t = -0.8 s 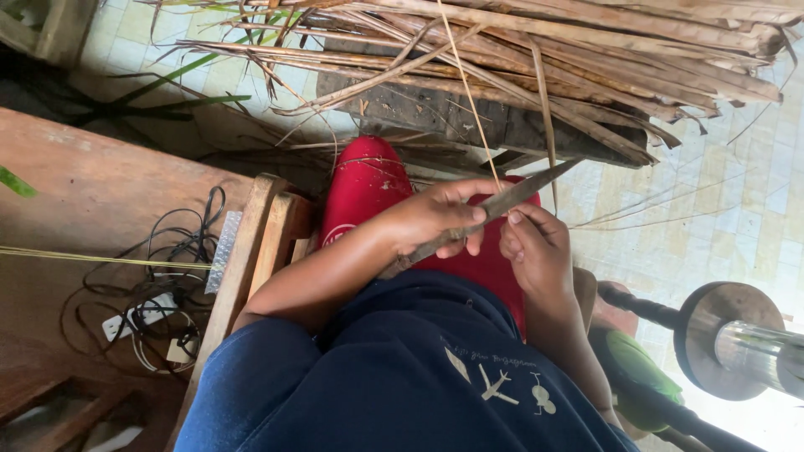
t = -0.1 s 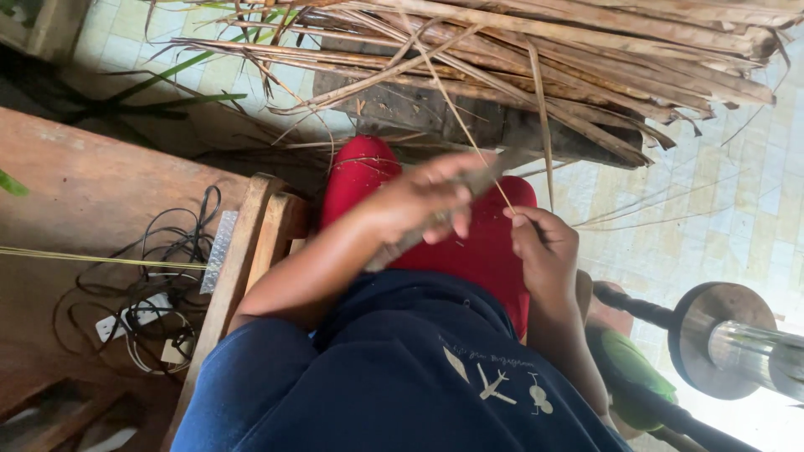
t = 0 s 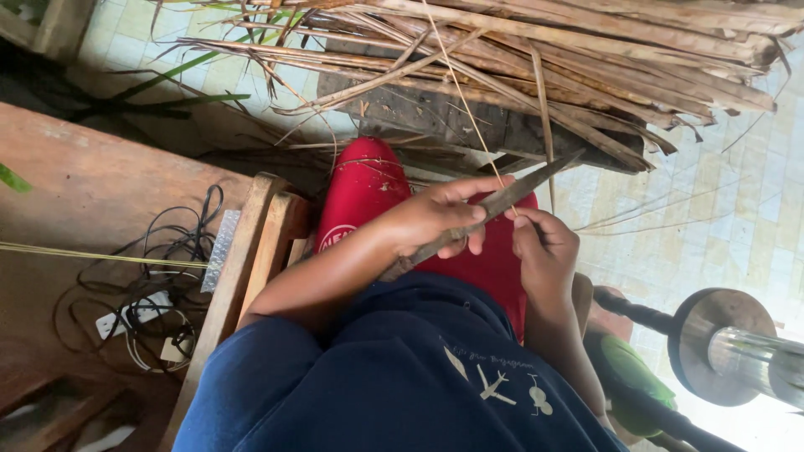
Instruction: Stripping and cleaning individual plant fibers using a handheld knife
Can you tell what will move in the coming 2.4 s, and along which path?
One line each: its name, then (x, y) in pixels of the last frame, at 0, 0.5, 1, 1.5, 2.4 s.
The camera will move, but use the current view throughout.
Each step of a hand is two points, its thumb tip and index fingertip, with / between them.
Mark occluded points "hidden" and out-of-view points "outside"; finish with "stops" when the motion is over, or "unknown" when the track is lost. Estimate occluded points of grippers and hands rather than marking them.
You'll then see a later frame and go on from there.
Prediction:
long metal knife: (485, 210) (462, 181) (357, 113) (471, 187) (431, 160)
thin tan plant fiber: (467, 110) (460, 113) (468, 112) (476, 111) (458, 97)
left hand: (483, 215)/(509, 180) (460, 182)/(482, 144) (362, 87)/(365, 48) (465, 190)/(499, 151) (427, 162)/(451, 112)
right hand: (515, 219)/(509, 209) (524, 231)/(515, 224) (584, 250)/(575, 245) (536, 246)/(525, 238) (546, 251)/(539, 243)

